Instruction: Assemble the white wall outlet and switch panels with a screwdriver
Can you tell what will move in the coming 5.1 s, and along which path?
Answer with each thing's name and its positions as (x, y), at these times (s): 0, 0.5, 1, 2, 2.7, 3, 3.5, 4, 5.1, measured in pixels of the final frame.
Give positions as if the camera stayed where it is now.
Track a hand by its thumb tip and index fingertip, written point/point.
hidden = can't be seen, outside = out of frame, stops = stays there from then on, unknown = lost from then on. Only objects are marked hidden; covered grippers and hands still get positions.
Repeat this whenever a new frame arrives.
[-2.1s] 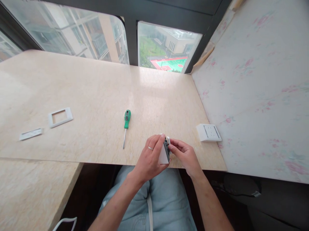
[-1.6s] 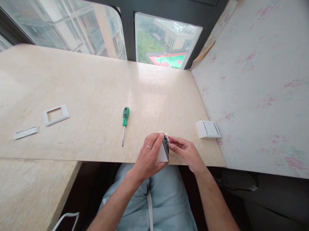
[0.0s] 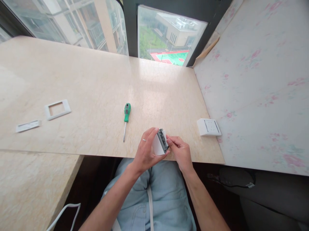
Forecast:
white switch box with dark inner plate: (161, 142) (154, 142) (153, 143) (157, 141) (157, 135) (162, 132) (164, 131) (164, 131) (157, 120)
narrow white switch rocker: (28, 126) (28, 126) (28, 126) (28, 126) (28, 126) (28, 126) (29, 128) (5, 126) (142, 114)
left hand: (168, 150)/(158, 128) (162, 152)/(152, 129) (160, 152)/(148, 131) (156, 162)/(138, 120) (144, 153)/(129, 120) (67, 130)/(59, 123) (29, 132)/(27, 124) (22, 131)/(24, 131) (143, 116)/(143, 114)
right hand: (166, 139)/(164, 136) (162, 144)/(156, 137) (159, 150)/(157, 137) (175, 135)/(156, 133) (170, 127)/(155, 123) (174, 124)/(161, 121) (174, 124)/(161, 121) (173, 124)/(160, 121) (167, 115)/(157, 112)

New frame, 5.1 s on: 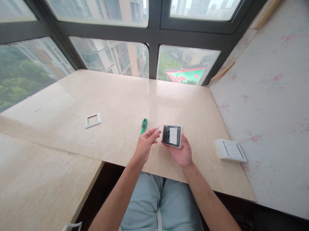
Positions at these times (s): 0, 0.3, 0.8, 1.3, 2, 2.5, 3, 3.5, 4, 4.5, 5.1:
narrow white switch rocker: (158, 130) (163, 133) (159, 137) (163, 135) (163, 136) (163, 137) (165, 138) (164, 139) stops
left hand: (159, 131)/(159, 130) (163, 138)/(159, 132) (161, 138)/(158, 133) (164, 140)/(160, 134) (163, 139)/(160, 135) (163, 140)/(160, 135) (164, 140)/(161, 136) (168, 141)/(162, 141) (170, 141)/(162, 132) (169, 140)/(161, 129) (167, 144)/(165, 131)
right hand: (182, 132)/(173, 128) (183, 135)/(176, 127) (183, 136)/(175, 127) (178, 140)/(174, 128) (173, 143)/(172, 129) (172, 142)/(171, 130) (173, 143)/(171, 130) (181, 139)/(171, 129) (181, 135)/(166, 134) (181, 135)/(167, 132) (179, 133)/(166, 132)

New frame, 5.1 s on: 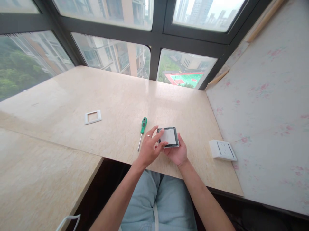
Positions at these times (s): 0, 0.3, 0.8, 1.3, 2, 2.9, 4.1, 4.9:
white switch box with dark inner plate: (168, 137) (169, 137) (167, 138) (168, 145) (168, 148) hidden (164, 153) (167, 148)
narrow white switch rocker: (163, 137) (163, 137) (161, 138) (164, 144) (164, 146) hidden hidden (164, 147)
white square switch cover frame: (93, 117) (93, 117) (93, 117) (93, 117) (93, 117) (93, 117) (109, 123) (171, 147)
left hand: (166, 142)/(164, 130) (168, 145)/(165, 130) (166, 146)/(163, 129) (164, 155)/(166, 135) (165, 159)/(167, 138) (165, 156)/(164, 143) (166, 161)/(165, 144) (164, 158)/(161, 136)
right hand: (177, 132)/(165, 131) (176, 132)/(164, 131) (176, 133)/(162, 132) (177, 145)/(174, 137) (169, 160)/(173, 139) (98, 130)/(94, 114) (115, 132)/(107, 108) (174, 156)/(171, 135)

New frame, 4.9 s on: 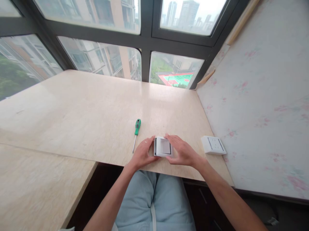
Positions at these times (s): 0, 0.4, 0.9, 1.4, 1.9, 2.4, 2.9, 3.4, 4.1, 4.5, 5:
left hand: (159, 157)/(155, 136) (159, 158)/(157, 136) (160, 157)/(157, 136) (159, 150)/(156, 135) (158, 150)/(158, 136) (161, 155)/(158, 136) stops

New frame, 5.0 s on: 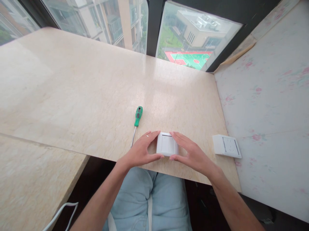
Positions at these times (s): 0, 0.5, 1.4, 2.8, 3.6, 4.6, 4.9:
white square switch cover frame: (167, 144) (168, 144) (175, 145) (169, 145) (169, 145) stops
left hand: (164, 156)/(162, 131) (164, 159)/(161, 130) (162, 156)/(161, 130) (164, 146)/(163, 134) (162, 145)/(164, 133) (170, 160)/(161, 131) (172, 165)/(158, 142)
right hand: (169, 157)/(168, 132) (171, 157)/(170, 131) (178, 157)/(180, 132) (171, 157)/(167, 135) (171, 157)/(166, 138) (170, 157)/(174, 133) (169, 158)/(180, 134)

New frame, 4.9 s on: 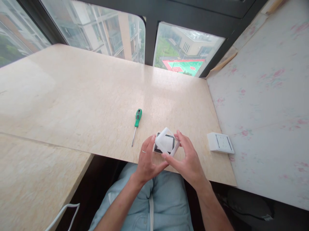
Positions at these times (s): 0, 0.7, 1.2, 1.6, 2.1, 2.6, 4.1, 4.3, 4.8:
white square switch cover frame: (167, 142) (161, 157) (165, 153) (164, 143) stops
left hand: (169, 159)/(155, 137) (147, 139)/(177, 146) (153, 139)/(169, 141) (162, 152)/(154, 129) (164, 155)/(163, 132) (165, 157)/(162, 132) (163, 155)/(162, 133) (164, 156)/(163, 133) (163, 157)/(160, 131)
right hand: (166, 152)/(175, 131) (168, 179)/(180, 142) (169, 164)/(168, 136) (166, 154)/(163, 130) (166, 154)/(164, 132) (167, 156)/(165, 131) stops

